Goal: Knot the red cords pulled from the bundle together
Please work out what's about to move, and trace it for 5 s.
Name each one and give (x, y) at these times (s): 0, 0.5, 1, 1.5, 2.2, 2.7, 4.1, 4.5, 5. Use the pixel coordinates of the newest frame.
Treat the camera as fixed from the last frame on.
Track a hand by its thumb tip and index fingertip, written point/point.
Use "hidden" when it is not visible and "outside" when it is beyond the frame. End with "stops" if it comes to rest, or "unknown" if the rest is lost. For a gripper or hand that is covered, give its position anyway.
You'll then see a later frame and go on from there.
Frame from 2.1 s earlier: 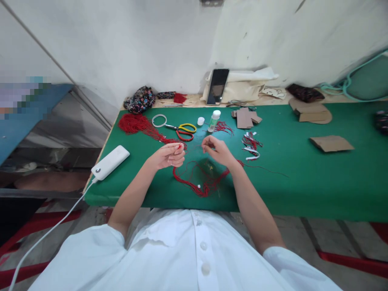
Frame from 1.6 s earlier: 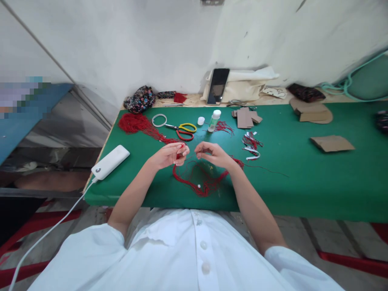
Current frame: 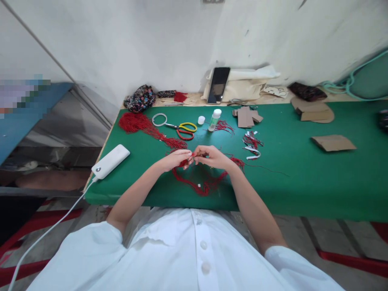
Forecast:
left hand: (196, 154)/(189, 160) (196, 154)/(189, 160) (197, 157)/(192, 163) (196, 157)/(191, 163) (196, 157)/(190, 164) (196, 157)/(190, 164) (196, 156)/(189, 162) (193, 149)/(186, 155) (183, 141)/(180, 148)
right hand: (194, 159)/(194, 158) (195, 159)/(194, 159) (195, 160)/(194, 161) (195, 161)/(193, 162) (195, 162)/(193, 163) (195, 163)/(193, 163) (194, 161)/(191, 159) (193, 159)/(192, 160) (210, 134)/(214, 139)

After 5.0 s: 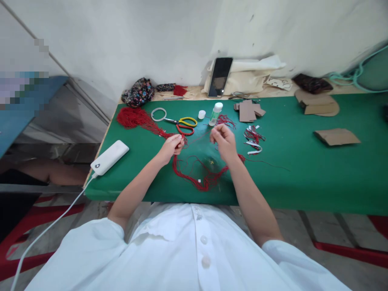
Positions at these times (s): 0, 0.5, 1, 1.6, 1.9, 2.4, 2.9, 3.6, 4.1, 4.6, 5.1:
left hand: (183, 136)/(180, 143) (170, 126)/(167, 133) (176, 131)/(174, 137) (180, 133)/(177, 140) (182, 135)/(179, 142) (183, 134)/(180, 142) (190, 138)/(188, 146) (194, 140)/(187, 148) stops
right hand: (211, 128)/(215, 133) (266, 117)/(260, 130) (226, 128)/(229, 131) (198, 151)/(197, 152) (199, 150)/(198, 152) (199, 145)/(197, 148) (191, 150)/(192, 147) (192, 146)/(195, 144) (193, 144)/(195, 144) (192, 148)/(194, 147) (192, 147)/(192, 148)

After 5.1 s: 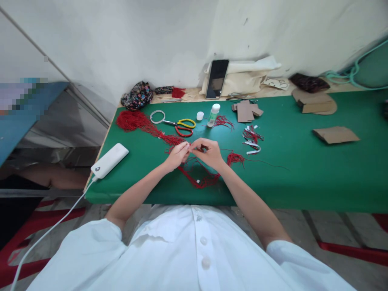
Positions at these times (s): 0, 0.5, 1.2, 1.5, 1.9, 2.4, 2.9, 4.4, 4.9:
long thin bunch of red cords: (193, 183) (193, 183) (193, 182) (193, 182) (193, 182) (193, 182) (193, 182) (192, 166) (192, 165)
left hand: (194, 142)/(188, 151) (193, 144)/(187, 151) (196, 146)/(189, 153) (195, 146)/(187, 153) (194, 149)/(190, 156) (192, 152)/(191, 157) (170, 128)/(171, 139) (170, 157)/(164, 161) (187, 143)/(181, 149)
right hand: (190, 148)/(191, 149) (192, 146)/(192, 147) (189, 151)/(191, 151) (190, 149)/(193, 154) (192, 146)/(195, 153) (191, 146)/(197, 154) (180, 167)/(176, 160) (186, 148)/(186, 149) (195, 139)/(196, 142)

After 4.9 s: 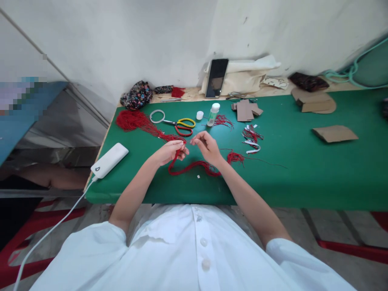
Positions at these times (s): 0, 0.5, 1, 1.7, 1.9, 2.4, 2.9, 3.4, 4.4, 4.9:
left hand: (187, 142)/(181, 149) (189, 142)/(184, 146) (189, 144)/(185, 147) (183, 138)/(180, 143) (183, 138)/(181, 143) (183, 139)/(183, 144) (184, 139)/(183, 145) (184, 140)/(184, 145) (183, 137)/(182, 143) (190, 140)/(187, 144)
right hand: (195, 138)/(196, 141) (190, 146)/(192, 146) (192, 146)/(193, 143) (190, 148)/(192, 144) (191, 146)/(193, 145) (186, 149)/(184, 143) (186, 149)/(186, 148) (188, 152)/(190, 151) (188, 147)/(189, 150) (186, 149)/(186, 150)

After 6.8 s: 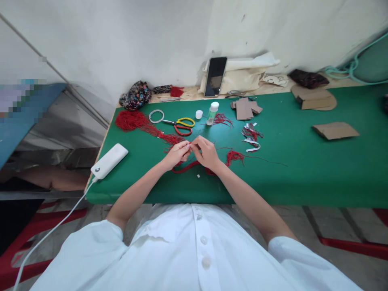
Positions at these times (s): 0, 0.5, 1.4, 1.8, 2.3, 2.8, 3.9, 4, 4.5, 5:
left hand: (194, 143)/(189, 150) (190, 140)/(186, 148) (184, 135)/(183, 144) (184, 135)/(182, 144) (185, 135)/(182, 145) (184, 135)/(182, 144) (186, 137)/(183, 145) stops
right hand: (192, 145)/(193, 149) (184, 153)/(185, 150) (182, 157)/(185, 159) (188, 146)/(190, 152) (198, 137)/(199, 145) (211, 129)/(209, 139) (200, 136)/(202, 143) (200, 136)/(202, 144) (199, 137)/(200, 143) (198, 139)/(200, 143)

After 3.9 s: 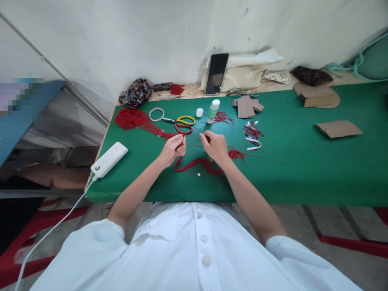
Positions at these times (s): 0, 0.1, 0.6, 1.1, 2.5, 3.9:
right hand: (201, 134)/(203, 142) (201, 134)/(203, 142) (199, 135)/(201, 141) (198, 137)/(200, 142) (188, 154)/(187, 148) (198, 137)/(200, 139)

